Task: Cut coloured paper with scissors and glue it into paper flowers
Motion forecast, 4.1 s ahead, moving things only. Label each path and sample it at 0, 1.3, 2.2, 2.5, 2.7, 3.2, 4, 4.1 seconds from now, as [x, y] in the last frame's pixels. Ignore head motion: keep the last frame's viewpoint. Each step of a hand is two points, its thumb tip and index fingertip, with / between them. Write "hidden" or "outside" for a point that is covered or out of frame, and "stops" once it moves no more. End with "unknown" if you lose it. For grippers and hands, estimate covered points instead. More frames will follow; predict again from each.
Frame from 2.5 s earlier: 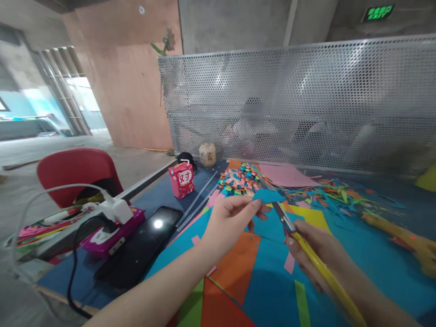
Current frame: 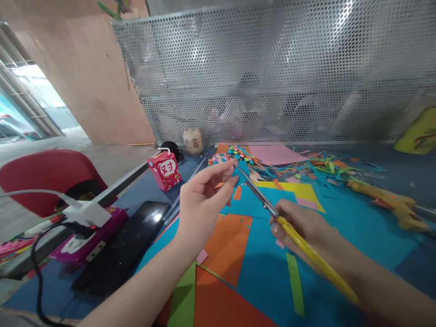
small piece of blue paper: [239, 176] [240, 176] [247, 182] [250, 182] [252, 182] [225, 164] stops
left hand: [235, 179]/[235, 163] [236, 177]/[232, 172] [239, 178]/[242, 186] [245, 181]/[245, 189] [247, 181]/[247, 189] [221, 169]/[217, 172] [221, 170]/[220, 161] [224, 172]/[223, 159]

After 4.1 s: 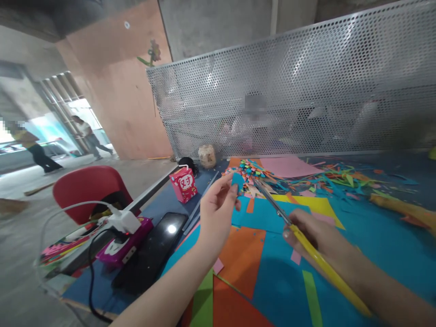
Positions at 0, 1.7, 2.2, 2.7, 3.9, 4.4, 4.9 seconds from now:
scissors with yellow and red handles: [296, 232] [305, 241] [305, 239] [305, 237] [300, 234] [304, 236] [308, 238]
small piece of blue paper: [237, 183] [255, 190] [255, 191] [258, 194] [244, 184] [247, 183] [255, 188]
left hand: [238, 187]/[237, 175] [252, 194]/[250, 184] [251, 194]/[251, 189] [253, 195]/[255, 199] [247, 191]/[242, 189] [241, 189]/[243, 181] [244, 191]/[249, 182]
right hand: [281, 233]/[296, 241] [284, 243]/[292, 238] [286, 242]/[296, 244] [285, 240]/[293, 241] [284, 235]/[295, 243] [286, 238]/[289, 235] [288, 244]/[289, 236]

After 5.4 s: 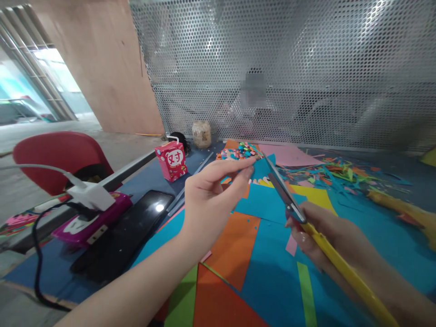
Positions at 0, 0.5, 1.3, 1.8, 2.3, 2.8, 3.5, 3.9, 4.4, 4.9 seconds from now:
scissors with yellow and red handles: [310, 230] [309, 228] [307, 226] [303, 227] [301, 220] [300, 221] [303, 226] [307, 229] [309, 227] [310, 225]
small piece of blue paper: [263, 168] [263, 169] [268, 176] [269, 183] [251, 172] [246, 164] [255, 170] [255, 172] [259, 172] [265, 173]
left hand: [248, 172]/[255, 162] [254, 173]/[256, 170] [262, 182]/[263, 192] [268, 183]/[266, 196] [254, 174]/[242, 177] [241, 165]/[243, 158] [243, 170]/[253, 165] [244, 170]/[255, 165] [244, 171]/[255, 166] [253, 176]/[257, 173]
right hand: [289, 231]/[290, 227] [285, 227]/[289, 227] [285, 225]/[292, 229] [282, 225]/[290, 233] [279, 220]/[300, 233] [280, 219]/[298, 231] [281, 225]/[289, 230] [282, 227]/[288, 229] [285, 229]/[291, 231] [287, 224]/[292, 227]

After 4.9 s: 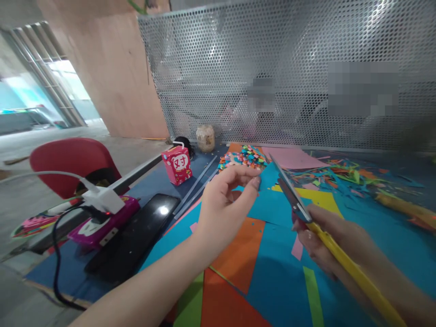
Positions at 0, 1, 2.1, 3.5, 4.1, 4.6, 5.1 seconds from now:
small piece of blue paper: [268, 177] [273, 187] [264, 179] [274, 183] [279, 189] [261, 181] [252, 175]
left hand: [258, 180]/[261, 178] [269, 184]/[266, 192] [257, 177]/[261, 167] [266, 183]/[266, 185] [275, 189]/[273, 194] [255, 177]/[259, 173] [257, 178]/[256, 160]
right hand: [292, 227]/[297, 230] [285, 232]/[296, 237] [285, 231]/[291, 230] unknown

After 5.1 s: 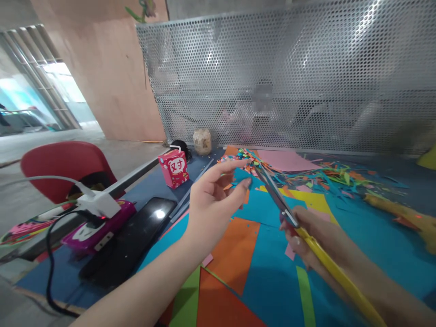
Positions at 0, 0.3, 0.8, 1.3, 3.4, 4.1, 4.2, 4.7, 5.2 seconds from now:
scissors with yellow and red handles: [301, 233] [303, 236] [303, 236] [303, 237] [305, 230] [292, 208] [292, 208] [305, 209] [305, 209]
small piece of blue paper: [245, 178] [246, 178] [248, 179] [248, 178] [277, 195] [258, 186] [259, 188] [276, 211] [274, 211]
left hand: [250, 181]/[249, 164] [249, 181]/[249, 163] [252, 182]/[252, 166] [250, 182]/[250, 168] [270, 197]/[259, 177] [253, 189]/[255, 181] [255, 192]/[257, 182] [268, 217]/[272, 206] [273, 245]/[254, 196]
right hand: [279, 235]/[285, 234] [278, 234]/[282, 231] [278, 237]/[282, 234] [280, 236]/[290, 239] [282, 232]/[288, 234] [291, 210]/[300, 208] [294, 208]/[300, 200] [282, 211]/[278, 200] [279, 208]/[282, 201]

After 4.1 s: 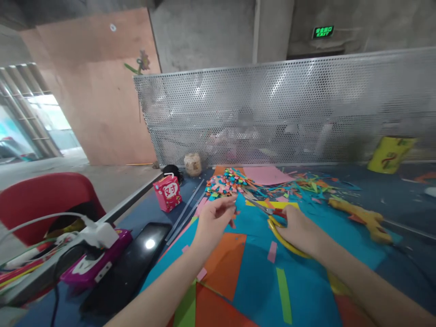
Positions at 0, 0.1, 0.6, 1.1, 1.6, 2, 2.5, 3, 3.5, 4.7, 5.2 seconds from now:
scissors with yellow and red handles: [274, 218] [274, 218] [283, 217] stops
small piece of blue paper: [240, 203] [241, 204] [257, 222] [256, 222] [267, 236] [264, 232] [265, 228] [263, 226] stops
left hand: [236, 206]/[238, 199] [238, 208]/[239, 199] [251, 228]/[254, 218] [257, 252]/[240, 211] [270, 267]/[265, 228] [266, 264]/[262, 241] [250, 271]/[241, 226] [249, 272]/[253, 230] [251, 244]/[251, 215] [252, 263]/[261, 226] [256, 272]/[265, 230]
right hand: [271, 220]/[279, 217] [274, 217]/[278, 210] [261, 221]/[258, 212] [260, 219]/[262, 213] [271, 235]/[270, 231] [265, 224]/[268, 219] [267, 221]/[270, 214] [267, 220]/[268, 212] [266, 220]/[267, 212] stops

